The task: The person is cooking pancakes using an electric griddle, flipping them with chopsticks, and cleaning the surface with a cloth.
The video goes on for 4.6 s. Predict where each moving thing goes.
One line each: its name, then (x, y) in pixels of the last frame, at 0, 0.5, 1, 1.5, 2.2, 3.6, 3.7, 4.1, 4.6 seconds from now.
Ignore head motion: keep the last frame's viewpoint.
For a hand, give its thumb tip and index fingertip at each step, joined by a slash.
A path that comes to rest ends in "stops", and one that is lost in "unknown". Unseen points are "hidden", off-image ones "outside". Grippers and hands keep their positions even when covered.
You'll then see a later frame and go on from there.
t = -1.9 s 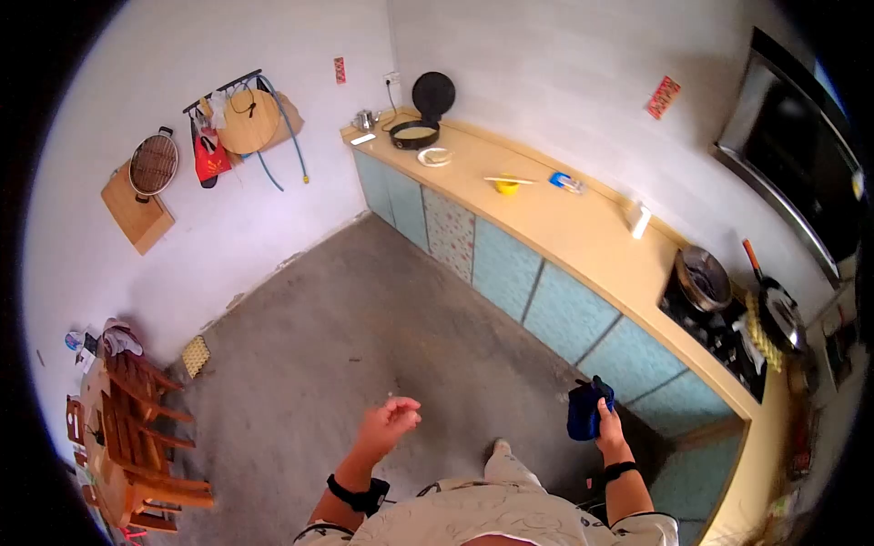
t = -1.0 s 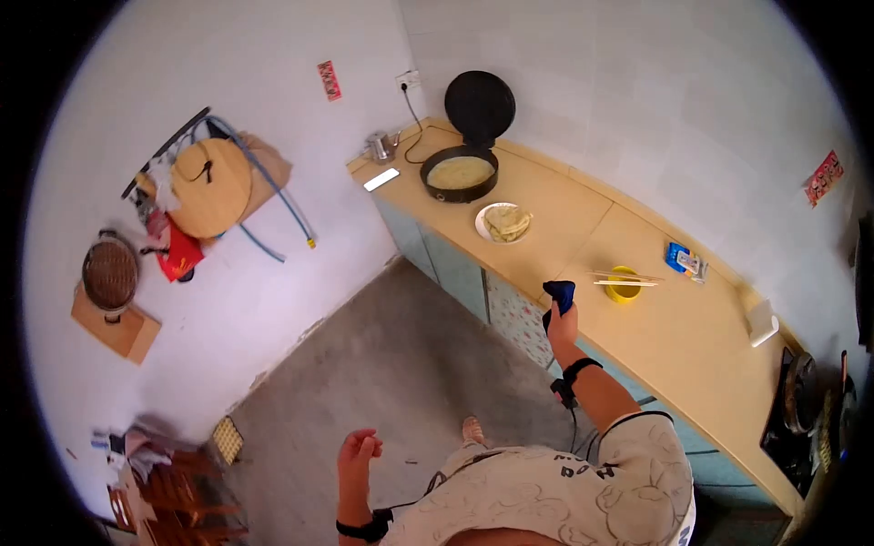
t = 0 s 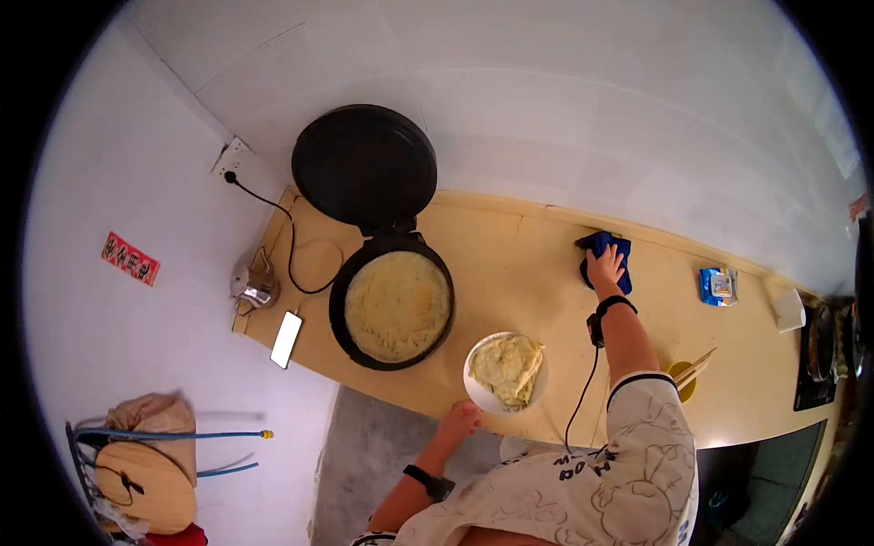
dark blue cloth: (604, 259) (498, 231) (502, 337) (488, 293) (532, 395) (649, 212) (639, 194) (472, 207) (559, 217)
white plate with pancakes: (505, 371) (498, 384) (452, 410) (412, 422) (398, 424) (576, 343) stops
left hand: (478, 406)/(479, 409) (467, 408)/(471, 405) (421, 435)/(426, 432) (392, 449)/(397, 445) (368, 430)/(377, 426) (495, 387)/(499, 390) (462, 394)/(469, 392) (382, 390)/(391, 387) (366, 373)/(375, 370)
right hand: (585, 250)/(605, 241) (484, 248)/(481, 225) (513, 347)/(495, 335) (472, 323)/(467, 297) (528, 412)/(531, 391) (659, 199)/(655, 198) (646, 178)/(654, 185) (471, 216)/(463, 194) (569, 219)/(567, 212)

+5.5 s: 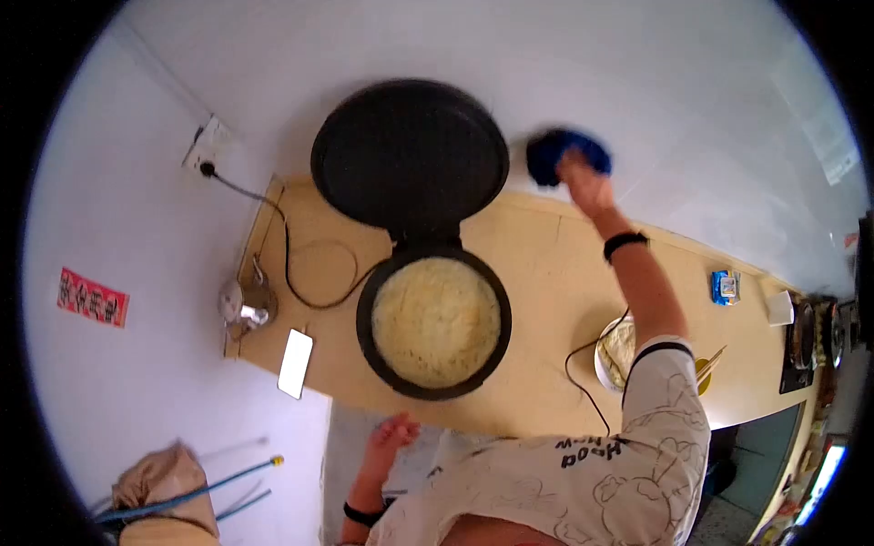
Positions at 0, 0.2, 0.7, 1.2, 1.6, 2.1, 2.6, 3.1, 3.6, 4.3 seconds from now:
dark blue cloth: (565, 156) (559, 100) (524, 242) (511, 404) (534, 387) (533, 386) (530, 386) (529, 396) (527, 405) (518, 402)
black electric griddle: (432, 298) (432, 298) (432, 298) (432, 298) (432, 298) (432, 294) (431, 306) (443, 303) (445, 303) (507, 270)
left hand: (401, 424)/(403, 411) (389, 417)/(391, 403) (369, 425)/(372, 412) (285, 258)/(297, 251) (300, 115)/(312, 126) (361, 65)/(367, 85) (376, 167)/(386, 153) (414, 383)/(427, 365) (461, 395)/(449, 370) (568, 328)/(550, 312)
right hand: (566, 158)/(563, 145) (549, 128)/(533, 100) (521, 268)/(509, 244) (517, 427)/(498, 407) (529, 412)/(519, 386) (527, 412)/(519, 386) (517, 405)/(518, 379) unknown

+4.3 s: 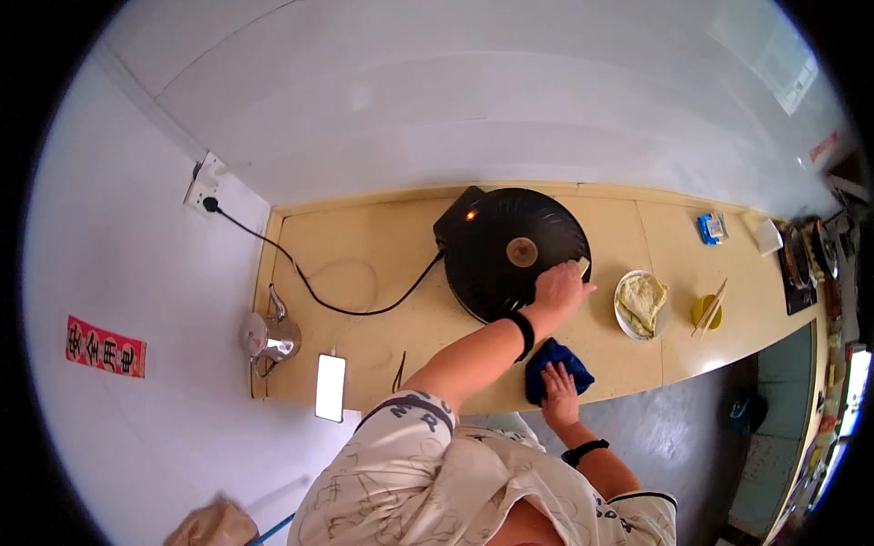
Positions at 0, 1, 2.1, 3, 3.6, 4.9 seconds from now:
dark blue cloth: (557, 371) (388, 362) (411, 267) (581, 361) (575, 377) (511, 211)
black electric griddle: (516, 255) (515, 256) (515, 256) (515, 256) (507, 265) (450, 321)
black power cord: (314, 296) (295, 299) (297, 299) (317, 306) (308, 305) (308, 305)
left hand: (589, 285)/(570, 276) (355, 297)/(350, 291) (348, 294)/(348, 282) (407, 300)/(407, 283) (556, 314)/(557, 280) (459, 384)/(443, 364)
right hand: (544, 394)/(541, 371) (400, 385)/(380, 367) (394, 281)/(399, 255) (565, 384)/(568, 357) (577, 395)/(569, 373) (522, 222)/(501, 215)

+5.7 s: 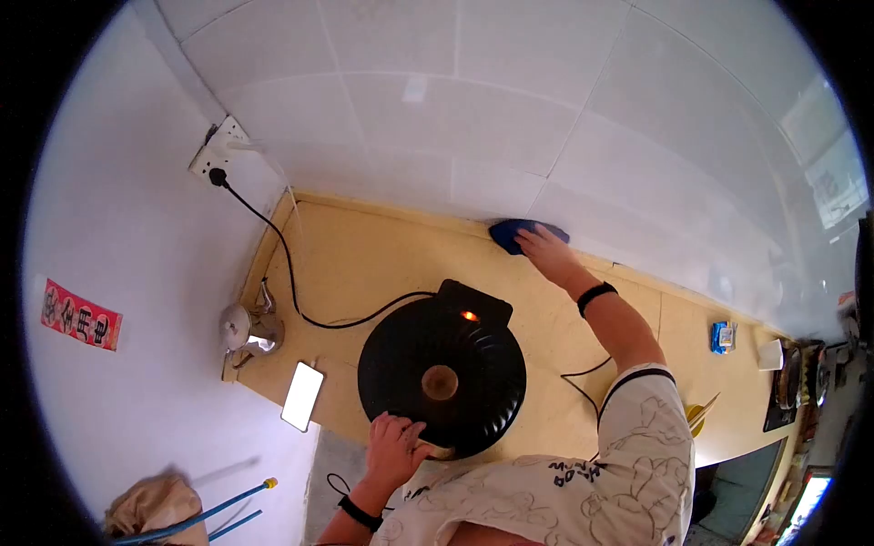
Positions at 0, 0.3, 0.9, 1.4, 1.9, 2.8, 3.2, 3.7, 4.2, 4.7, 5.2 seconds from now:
dark blue cloth: (526, 236) (553, 256) (549, 389) (561, 419) (439, 460) (527, 442) (511, 468) (514, 448) (576, 453) (612, 354) (612, 354)
black electric griddle: (441, 374) (440, 376) (450, 373) (448, 374) (451, 373) (464, 362) (463, 362) (463, 362) (463, 362) (467, 374) (471, 389)
left hand: (432, 444)/(421, 423) (436, 452)/(422, 424) (450, 456)/(434, 425) (436, 450)/(432, 422) (412, 435)/(408, 415) (424, 431)/(423, 412) (396, 461)/(394, 448) (435, 478)/(438, 467) (443, 475)/(441, 466) (419, 441)/(416, 426) (425, 452)/(428, 434)
right hand: (533, 251)/(521, 239) (558, 279)/(542, 266) (527, 403)/(519, 381) (550, 432)/(551, 409) (442, 472)/(423, 454) (522, 453)/(519, 431) (516, 485)/(503, 469) (515, 469)/(505, 455) (579, 465)/(576, 446) (608, 381)/(610, 371) (511, 541)/(515, 510)

